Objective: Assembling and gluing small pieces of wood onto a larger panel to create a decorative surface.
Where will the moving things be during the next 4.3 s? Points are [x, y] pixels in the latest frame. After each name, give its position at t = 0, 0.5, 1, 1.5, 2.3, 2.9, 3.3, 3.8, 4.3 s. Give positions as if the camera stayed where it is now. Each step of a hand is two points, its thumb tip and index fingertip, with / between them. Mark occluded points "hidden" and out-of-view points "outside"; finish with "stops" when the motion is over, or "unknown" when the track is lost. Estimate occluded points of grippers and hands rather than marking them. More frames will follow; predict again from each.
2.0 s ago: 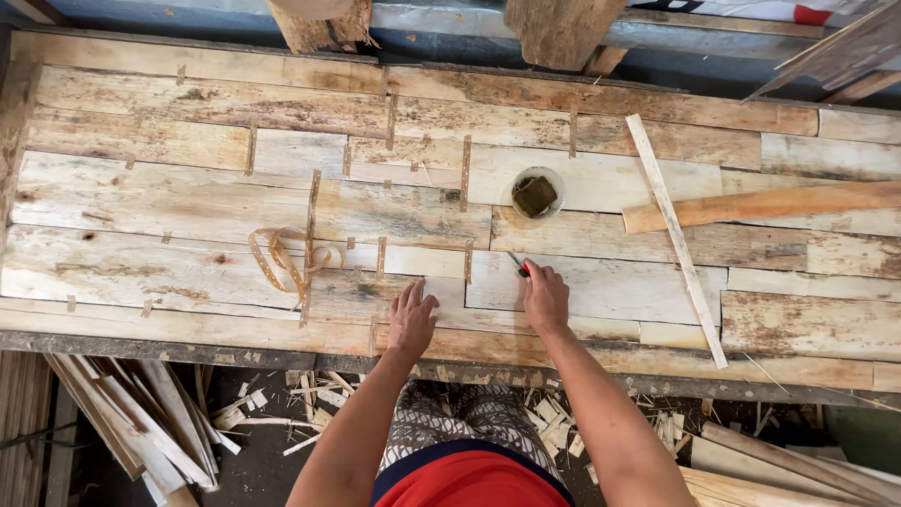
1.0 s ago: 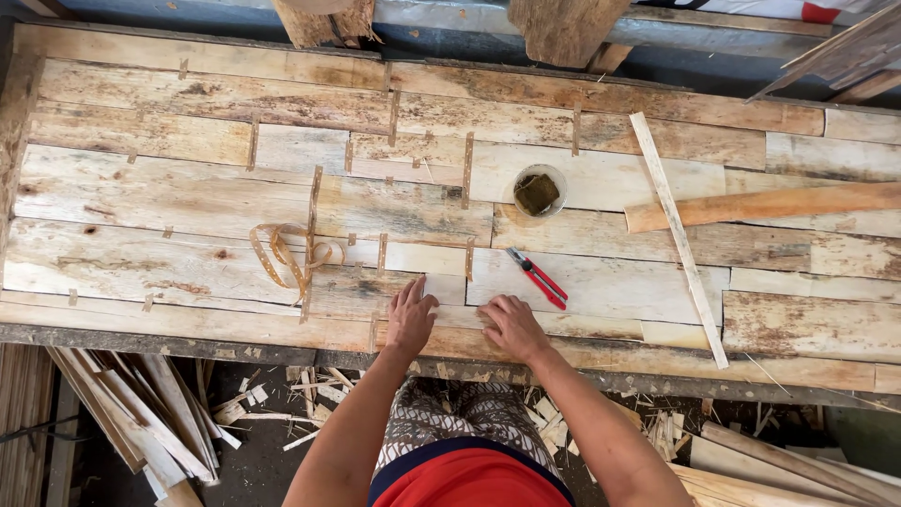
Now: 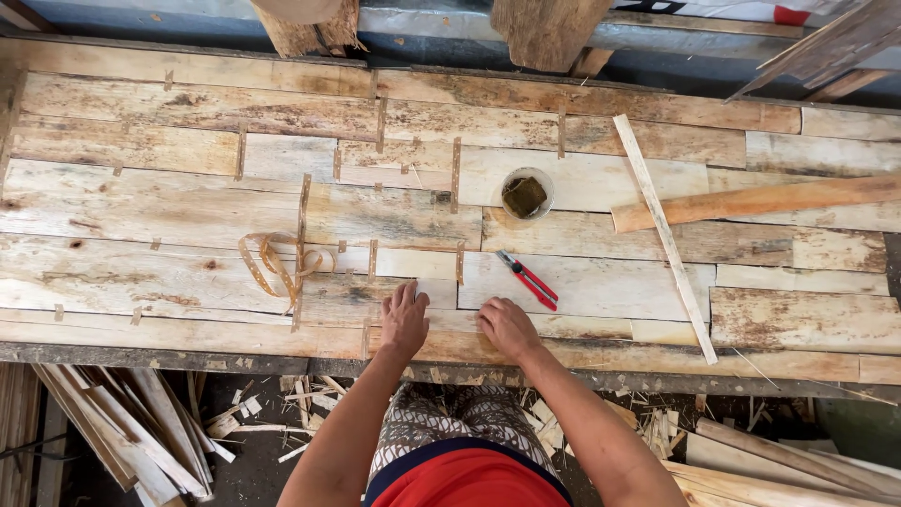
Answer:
left hand: [427, 321]/[424, 302] [431, 306]/[426, 294] [445, 297]/[437, 275] [447, 298]/[438, 276] [442, 299]/[441, 282] [432, 306]/[443, 276] [432, 307]/[453, 265] stops
right hand: [477, 321]/[481, 320] [484, 309]/[482, 306] [515, 244]/[526, 215] [500, 243]/[519, 214] [469, 279]/[473, 277] [474, 303]/[456, 273] [484, 300]/[461, 266] [481, 253]/[501, 227] [474, 288]/[469, 260]

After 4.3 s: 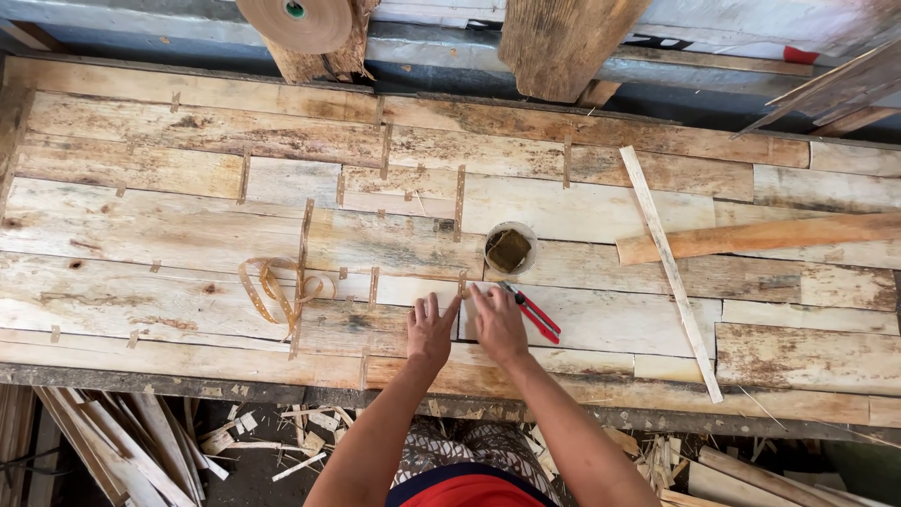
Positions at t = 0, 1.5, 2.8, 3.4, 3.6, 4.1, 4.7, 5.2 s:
right hand: [479, 315]/[474, 287] [487, 317]/[475, 285] [477, 287]/[486, 284] [458, 291]/[482, 286] [456, 301]/[483, 286] [460, 300]/[481, 293] [456, 311]/[477, 286] [460, 300]/[478, 290]

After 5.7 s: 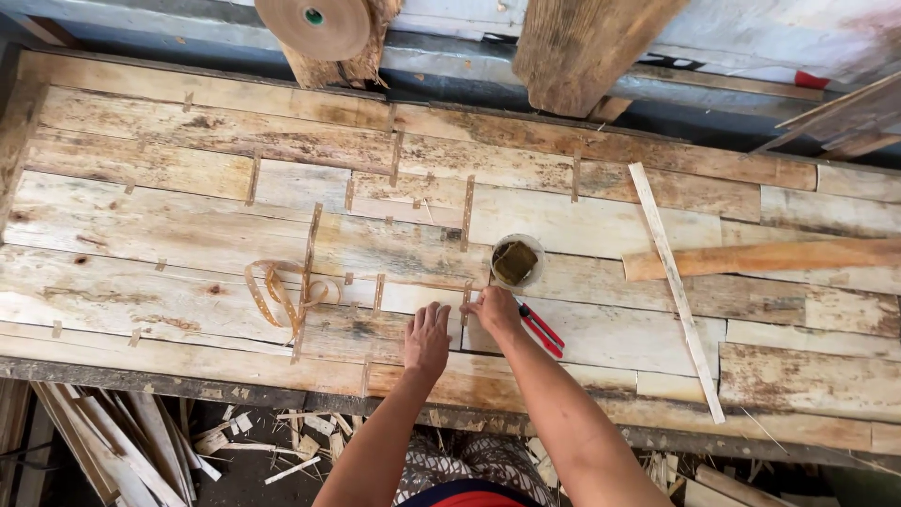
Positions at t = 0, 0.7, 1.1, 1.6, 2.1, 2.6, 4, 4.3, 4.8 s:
short strip of brown paper tape: hidden hidden hidden hidden hidden hidden hidden [427, 292] [485, 293]
left hand: [449, 339]/[446, 305] [407, 324]/[408, 313] [413, 354]/[410, 340] [379, 339]/[367, 335] [321, 306]/[320, 303] [331, 295]/[332, 296] [400, 303]/[403, 297] [416, 306]/[415, 321] [480, 299]/[478, 306]
right hand: [458, 310]/[482, 309] [474, 345]/[478, 336] [469, 354]/[470, 344] [434, 341]/[446, 343] [350, 321]/[347, 303] [413, 279]/[414, 260] [403, 281]/[401, 283] [430, 292]/[450, 268] [497, 286]/[495, 288]

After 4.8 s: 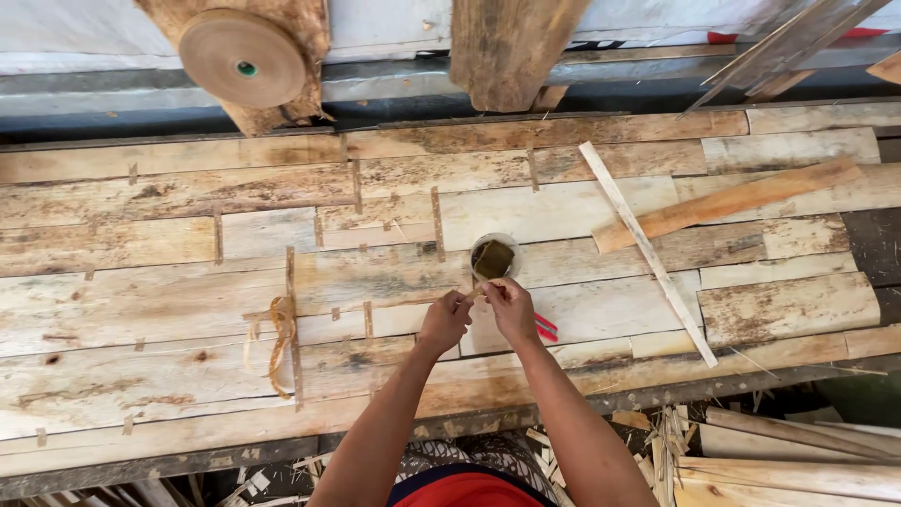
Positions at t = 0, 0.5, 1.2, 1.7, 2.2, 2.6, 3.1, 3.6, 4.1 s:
short strip of brown paper tape: [474, 293] [501, 259] [499, 254] [500, 264] [481, 283] [481, 289] [485, 288] [484, 291] [479, 304]
left hand: [471, 300]/[470, 307] [490, 268]/[493, 265] [481, 264]/[475, 251] [490, 259]/[481, 252] [474, 309]/[463, 300] [471, 320]/[462, 311] [472, 327]/[465, 318] [473, 328]/[466, 322] [470, 341]/[463, 338]
right hand: [485, 284]/[483, 286] [509, 253]/[519, 238] [491, 259]/[513, 254] [489, 256]/[512, 254] [488, 257]/[508, 255] [490, 257]/[509, 256] [503, 243]/[511, 250] [499, 256]/[503, 254] [495, 264]/[499, 261]

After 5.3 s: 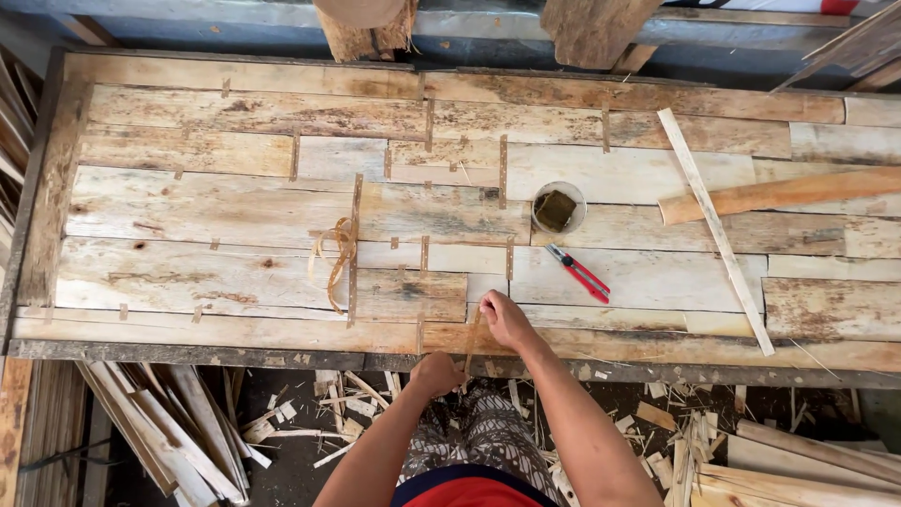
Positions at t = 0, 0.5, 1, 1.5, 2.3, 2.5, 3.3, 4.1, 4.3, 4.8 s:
short strip of brown paper tape: [472, 342] [467, 349] [466, 351] [467, 350] [481, 338] [481, 339] [482, 334] [470, 311] stops
left hand: [465, 379]/[454, 384] [446, 383]/[433, 400] [445, 321]/[460, 286] [454, 316]/[460, 286] [468, 319]/[472, 289] [468, 319]/[473, 288] [468, 320]/[470, 289] [468, 322]/[465, 292] stops
right hand: [482, 307]/[487, 306] [484, 311]/[488, 311] [483, 315]/[486, 313] [484, 317]/[487, 316] [509, 307]/[512, 305] [512, 305]/[514, 303] [507, 303]/[509, 303] [471, 270]/[474, 270] stops

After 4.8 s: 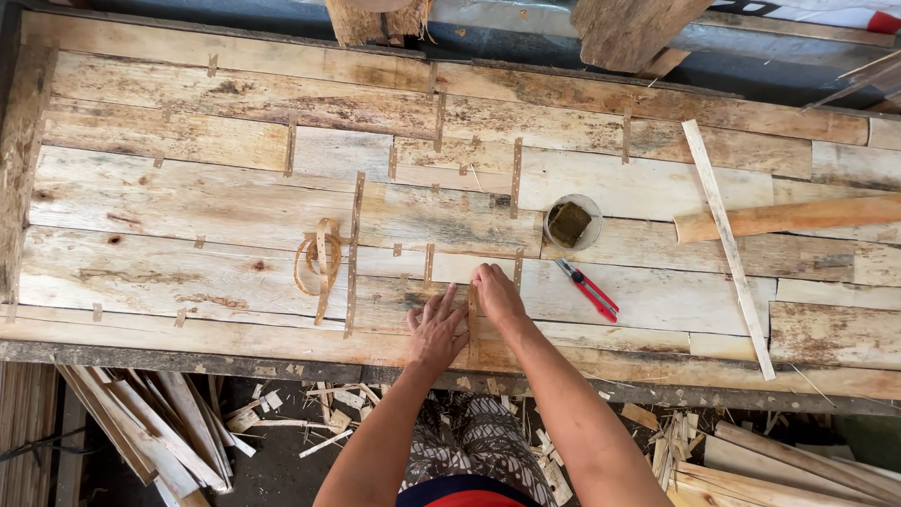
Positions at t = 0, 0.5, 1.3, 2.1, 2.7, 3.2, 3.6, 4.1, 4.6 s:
right hand: [476, 279]/[479, 278] [474, 279]/[479, 278] [479, 273]/[486, 269] [476, 280]/[488, 284] [468, 286]/[490, 284] [477, 288]/[485, 284] [475, 297]/[484, 285] [467, 302]/[485, 286] [470, 314]/[481, 292]

